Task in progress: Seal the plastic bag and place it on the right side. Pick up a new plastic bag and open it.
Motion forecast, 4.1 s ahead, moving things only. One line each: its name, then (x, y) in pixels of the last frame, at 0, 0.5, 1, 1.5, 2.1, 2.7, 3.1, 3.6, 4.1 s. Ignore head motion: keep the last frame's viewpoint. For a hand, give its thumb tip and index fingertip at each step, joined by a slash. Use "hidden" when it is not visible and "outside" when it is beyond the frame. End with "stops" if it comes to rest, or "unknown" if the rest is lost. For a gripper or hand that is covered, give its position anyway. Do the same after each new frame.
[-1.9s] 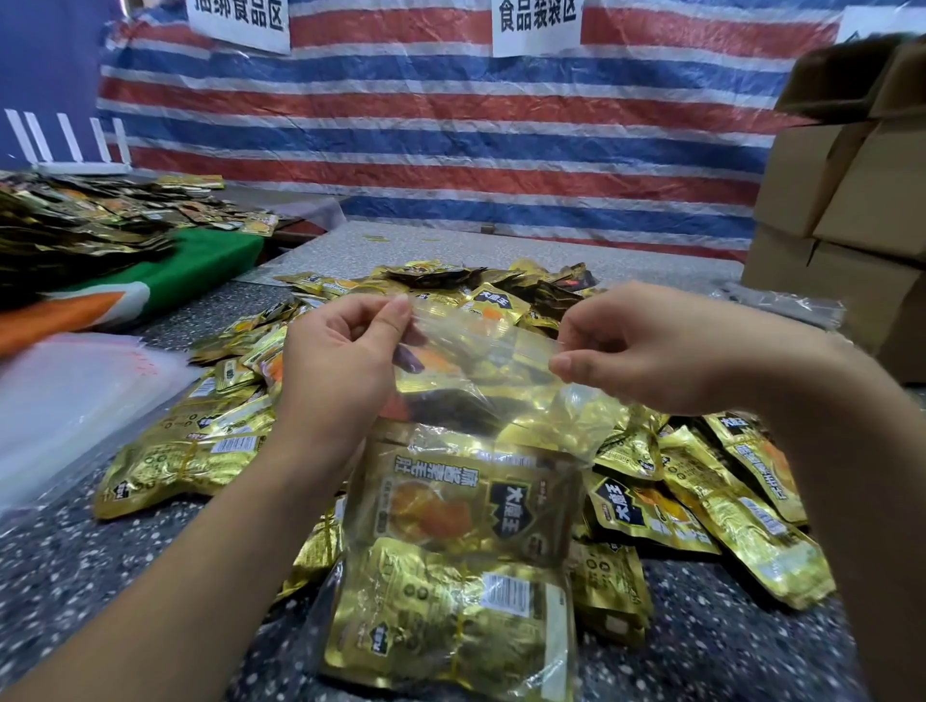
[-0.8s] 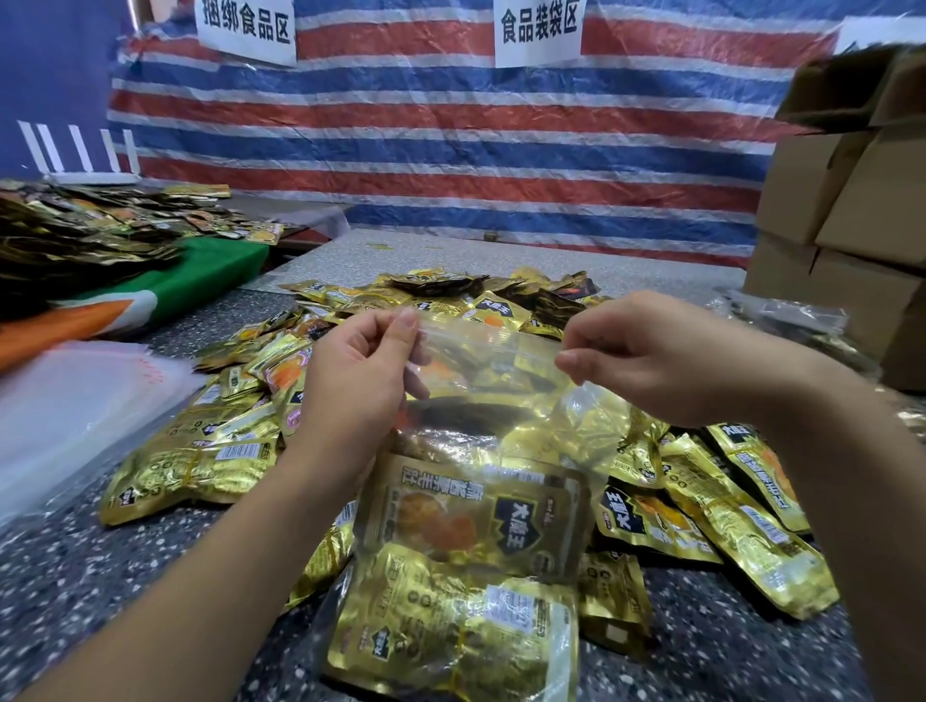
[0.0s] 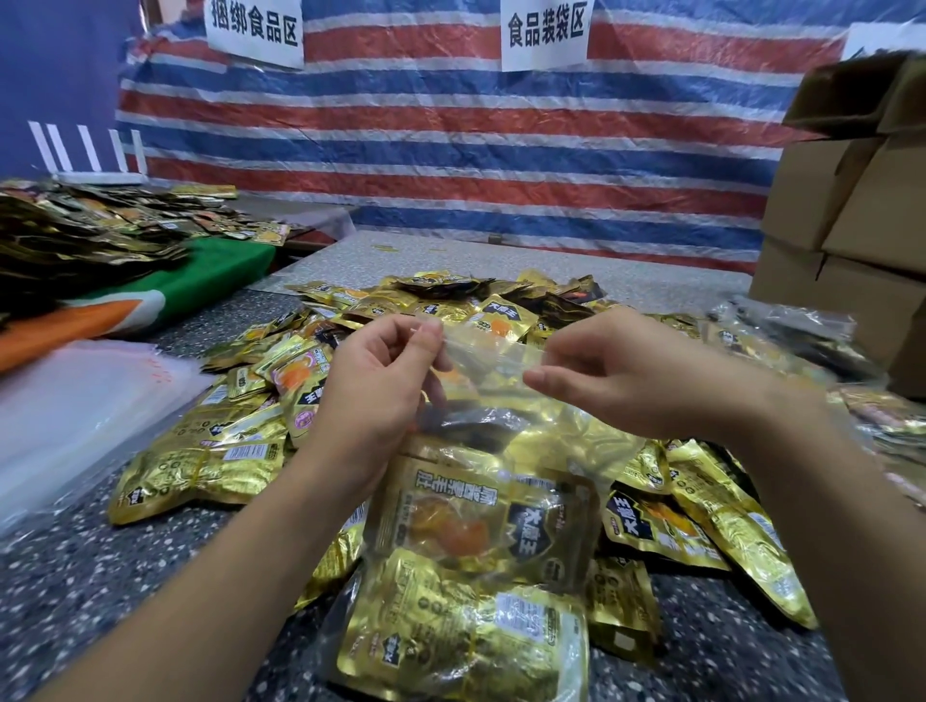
clear zip bag filled with gold packets: (475, 536) (478, 539) (602, 435) (760, 359) (780, 369) stops
left hand: (434, 320)/(442, 348) (451, 319)/(462, 341) (573, 165)/(553, 186) (460, 339)/(475, 335) (464, 342)/(478, 400) (420, 311)/(424, 417) (234, 300)/(205, 310) (156, 373)/(124, 396) (140, 354)/(137, 364)
right hand: (520, 373)/(558, 400) (526, 398)/(529, 417) (642, 299)/(616, 332) (796, 391)/(768, 383) (706, 331)/(679, 355) (624, 385)/(614, 456) (595, 433)/(598, 476) (585, 429)/(585, 480) (584, 424)/(584, 479)

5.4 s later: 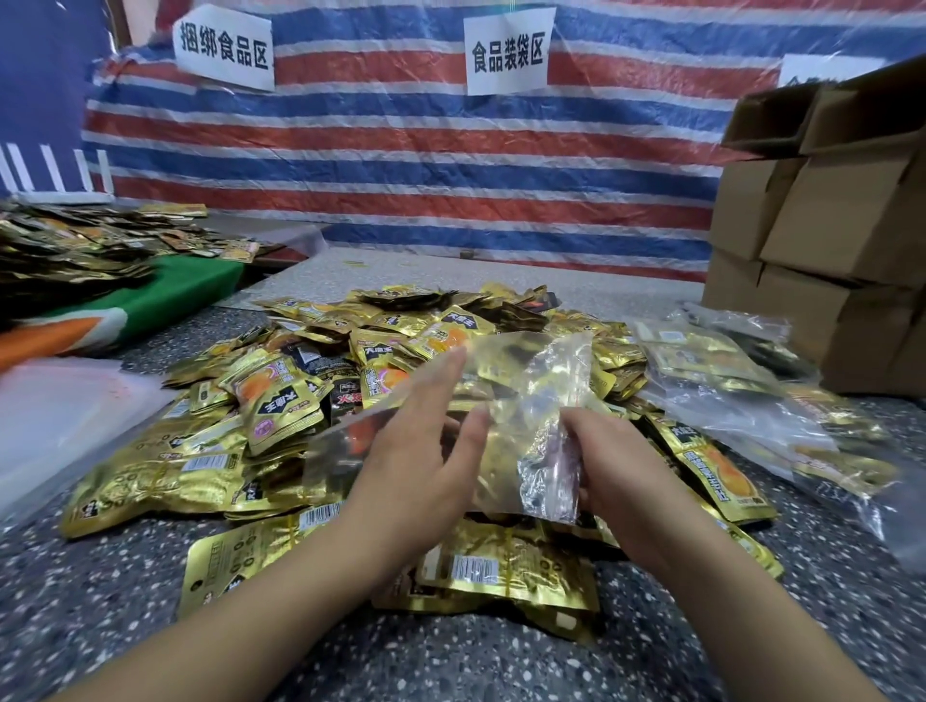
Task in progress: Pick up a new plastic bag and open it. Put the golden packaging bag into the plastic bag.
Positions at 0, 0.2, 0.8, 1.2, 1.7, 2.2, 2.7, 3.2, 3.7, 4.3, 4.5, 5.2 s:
clear zip bag with red seal line: (470, 427) (472, 416) (469, 433) (487, 453) (493, 464) (510, 440) (526, 426) (469, 464) (506, 494) (457, 550) (450, 551) (468, 545)
gold packet bundle with barcode: (518, 441) (518, 441) (518, 441) (518, 441) (518, 441) (518, 441) (518, 441) (518, 441) (518, 441) (518, 441) (488, 447) (559, 330)
left hand: (491, 411)/(479, 347) (476, 412)/(449, 346) (531, 442)/(490, 458) (534, 478)/(493, 480) (516, 461)/(511, 487) (460, 408)/(505, 371) (538, 495)/(512, 503) (360, 296)/(415, 321) (411, 377)/(410, 400) (449, 422)/(433, 444) (442, 422)/(435, 439) (450, 416)/(446, 434)
right hand: (556, 410)/(551, 438) (555, 418)/(551, 440) (513, 435)/(512, 450) (495, 442)/(494, 468) (501, 438)/(508, 470) (581, 412)/(610, 446) (567, 400)/(584, 444) (602, 360)/(527, 432) (573, 391)/(592, 460) (505, 439)/(483, 386) (518, 453)/(478, 392) (558, 303)/(547, 307)

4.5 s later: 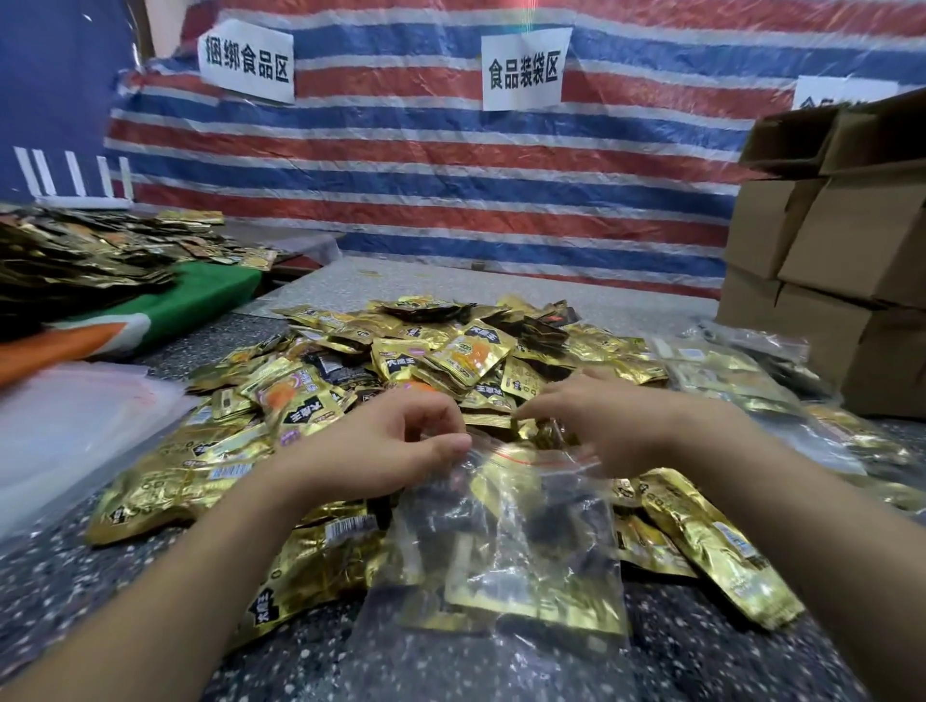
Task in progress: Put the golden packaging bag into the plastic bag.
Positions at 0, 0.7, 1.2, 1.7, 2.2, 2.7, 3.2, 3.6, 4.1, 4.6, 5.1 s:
clear zip bag with red seal line: (499, 572) (520, 568) (524, 567) (510, 571) (520, 570) (499, 571) (500, 525) (525, 503) (521, 488) (515, 514) (490, 523)
gold packet bundle with barcode: (518, 463) (602, 349) (582, 351) (560, 446) (576, 483) (537, 548) (501, 538) (526, 547) (520, 557) (505, 582) (483, 570)
left hand: (473, 437)/(466, 454) (481, 431)/(479, 450) (481, 431)/(474, 453) (483, 427)/(478, 445) (493, 424)/(473, 445) (496, 430)/(480, 444) (462, 363)/(450, 383) (451, 336)/(455, 343) (498, 431)/(517, 450) (492, 442)/(499, 392) (437, 371)/(463, 391)
right hand: (543, 469)/(502, 407) (594, 320)/(579, 324) (602, 309)/(572, 308) (546, 403)/(529, 410) (551, 458)/(531, 456) (505, 498)/(532, 508) (554, 419)/(555, 443) (559, 353)/(556, 369) (603, 295)/(585, 315) (565, 377)/(555, 382) (576, 343)/(554, 361)

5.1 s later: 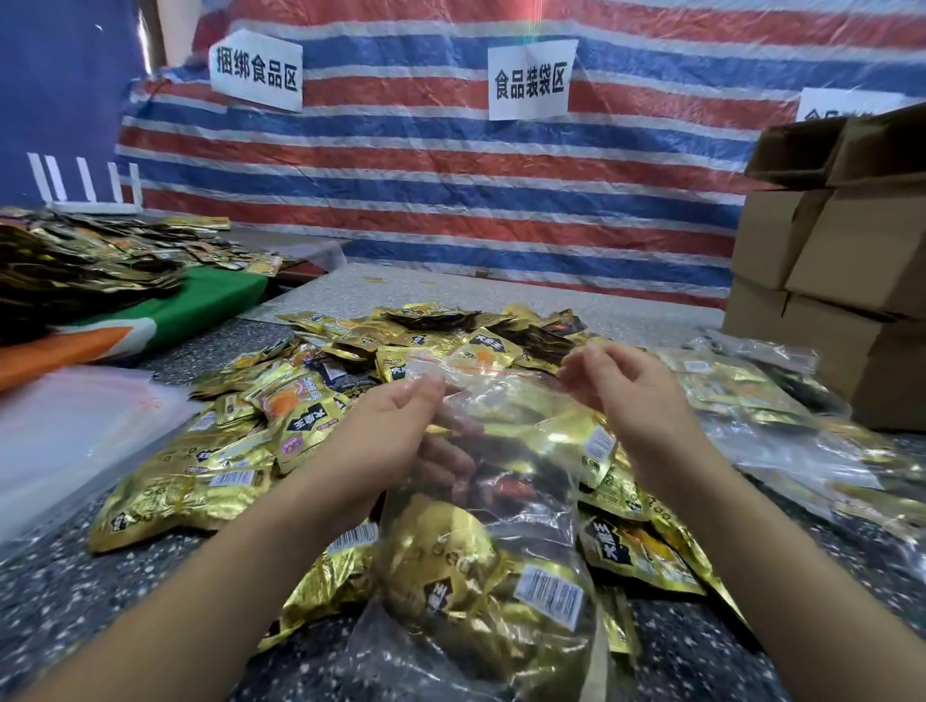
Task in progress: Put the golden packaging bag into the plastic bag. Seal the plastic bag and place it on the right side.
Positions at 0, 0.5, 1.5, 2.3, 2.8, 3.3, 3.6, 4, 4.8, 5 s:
clear zip bag with red seal line: (495, 536) (482, 534) (479, 536) (487, 532) (479, 536) (481, 538) (480, 534) (466, 521) (504, 481) (502, 488)
gold packet bundle with barcode: (489, 586) (481, 579) (478, 584) (482, 584) (481, 580) (482, 586) (480, 581) (461, 572) (483, 596) (480, 601)
gold packet bundle with black and orange label: (479, 356) (479, 356) (484, 333) (549, 304) (518, 394) (525, 463) (511, 455) (489, 453) (503, 524) (501, 525)
left hand: (442, 380)/(468, 401) (451, 384)/(468, 412) (461, 388)/(467, 413) (464, 391)/(466, 407) (452, 370)/(477, 404) (470, 382)/(486, 423) (460, 366)/(480, 404) (425, 333)/(464, 362) (458, 356)/(502, 380) (428, 326)/(478, 347)
right hand: (583, 353)/(560, 371) (494, 335)/(523, 366) (496, 337)/(498, 335) (588, 279)/(565, 263) (539, 372)/(505, 353) (488, 438)/(485, 433) (482, 407)/(510, 436) (496, 393)/(494, 406) (521, 331)/(516, 328) (519, 349)/(512, 329)

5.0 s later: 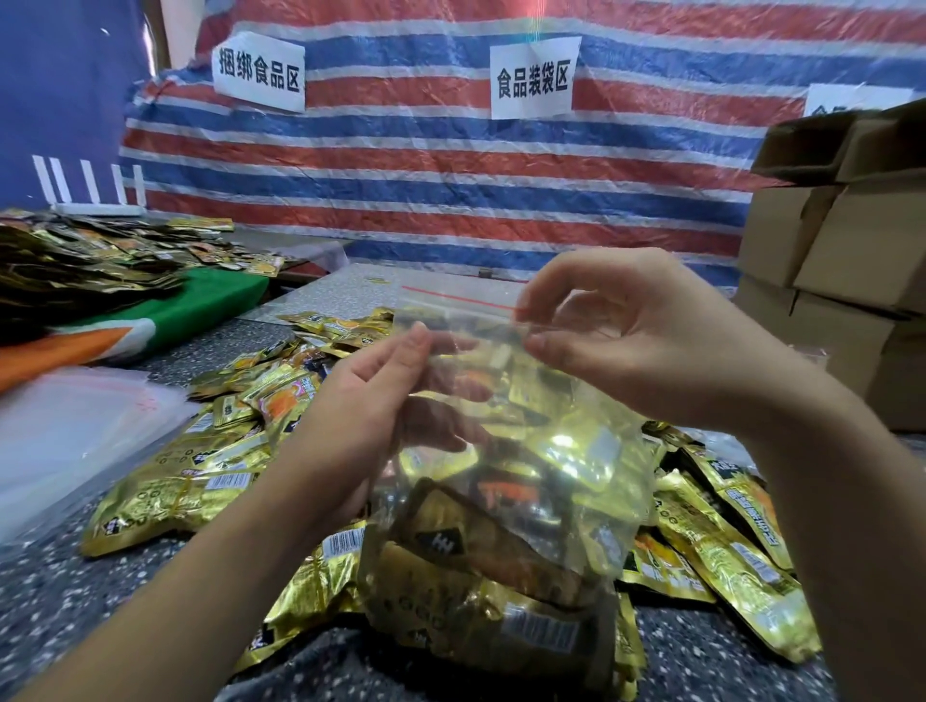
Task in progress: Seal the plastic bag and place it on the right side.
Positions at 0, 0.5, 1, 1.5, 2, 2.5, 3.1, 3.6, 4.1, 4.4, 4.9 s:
clear zip bag with red seal line: (503, 492) (496, 496) (533, 469) (600, 452) (586, 454) (579, 458) (576, 452) (561, 426) (477, 335) (469, 316) (475, 333)
gold packet bundle with barcode: (480, 611) (478, 619) (483, 603) (497, 562) (494, 569) (492, 572) (490, 561) (487, 548) (417, 462) (407, 440) (411, 451)
gold packet bundle with black and orange label: (495, 543) (492, 555) (505, 543) (538, 533) (535, 540) (533, 542) (531, 530) (522, 506) (438, 424) (428, 402) (428, 412)
left hand: (426, 324)/(479, 345) (414, 325)/(455, 349) (466, 271)/(481, 327) (545, 260)/(553, 304) (538, 254)/(535, 301) (544, 261)/(536, 305) (536, 241)/(532, 291) (536, 220)/(534, 281) (439, 150)/(454, 215) (403, 123)/(426, 186) (425, 153)/(433, 206)
right hand: (520, 347)/(514, 327) (494, 326)/(511, 351) (529, 290)/(541, 330) (554, 269)/(577, 318) (545, 265)/(563, 313) (542, 272)/(552, 306) (560, 275)/(567, 304) (561, 260)/(573, 303) (595, 264)/(595, 301) (593, 270)/(606, 302) (584, 273)/(606, 319)

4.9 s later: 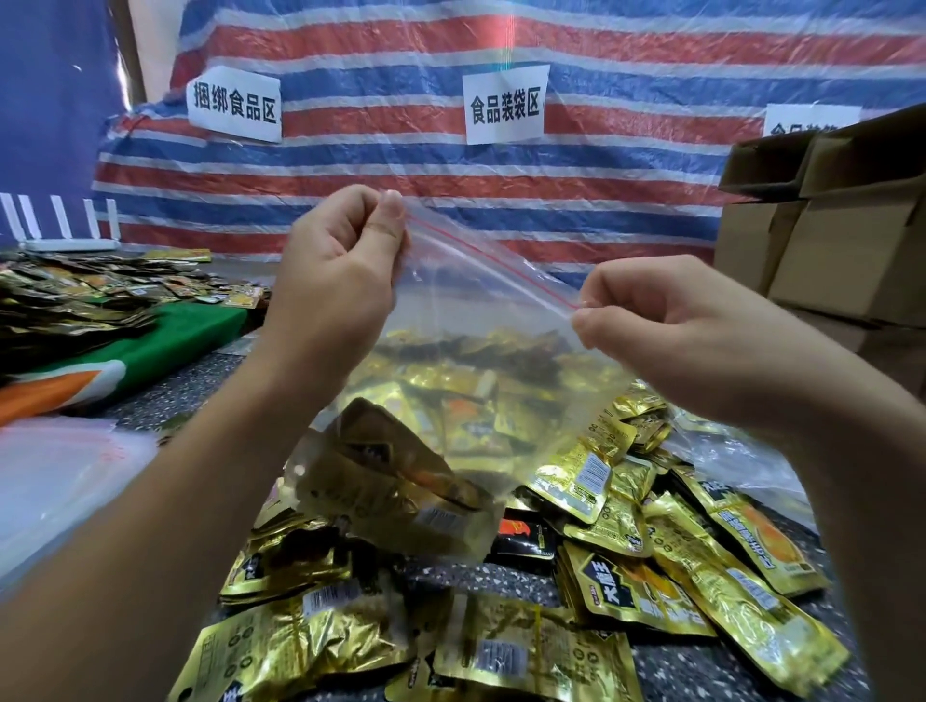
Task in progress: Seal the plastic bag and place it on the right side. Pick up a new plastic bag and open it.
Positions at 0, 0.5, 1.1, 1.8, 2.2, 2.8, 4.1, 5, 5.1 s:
clear zip bag with red seal line: (449, 391) (469, 469) (667, 386) (704, 390) (737, 400) stops
gold packet bundle with barcode: (391, 504) (430, 537) hidden hidden hidden hidden hidden hidden hidden
gold packet bundle with black and orange label: (408, 460) (452, 498) hidden hidden hidden hidden hidden hidden hidden
left hand: (395, 193)/(405, 247) (514, 270)/(514, 301) (472, 240)/(479, 241) (480, 257)/(493, 261) (484, 278)/(500, 273) (494, 286)/(505, 328) (199, 361)/(185, 390) (108, 431)/(109, 440) (111, 410)/(116, 418)
right hand: (562, 310)/(586, 354) (474, 428)/(458, 442) (651, 395)/(632, 390) (679, 363)/(657, 374) (659, 343)/(660, 353) (642, 339)/(625, 343) (505, 338)/(554, 385) (477, 358)/(520, 412) (479, 358)/(521, 409)

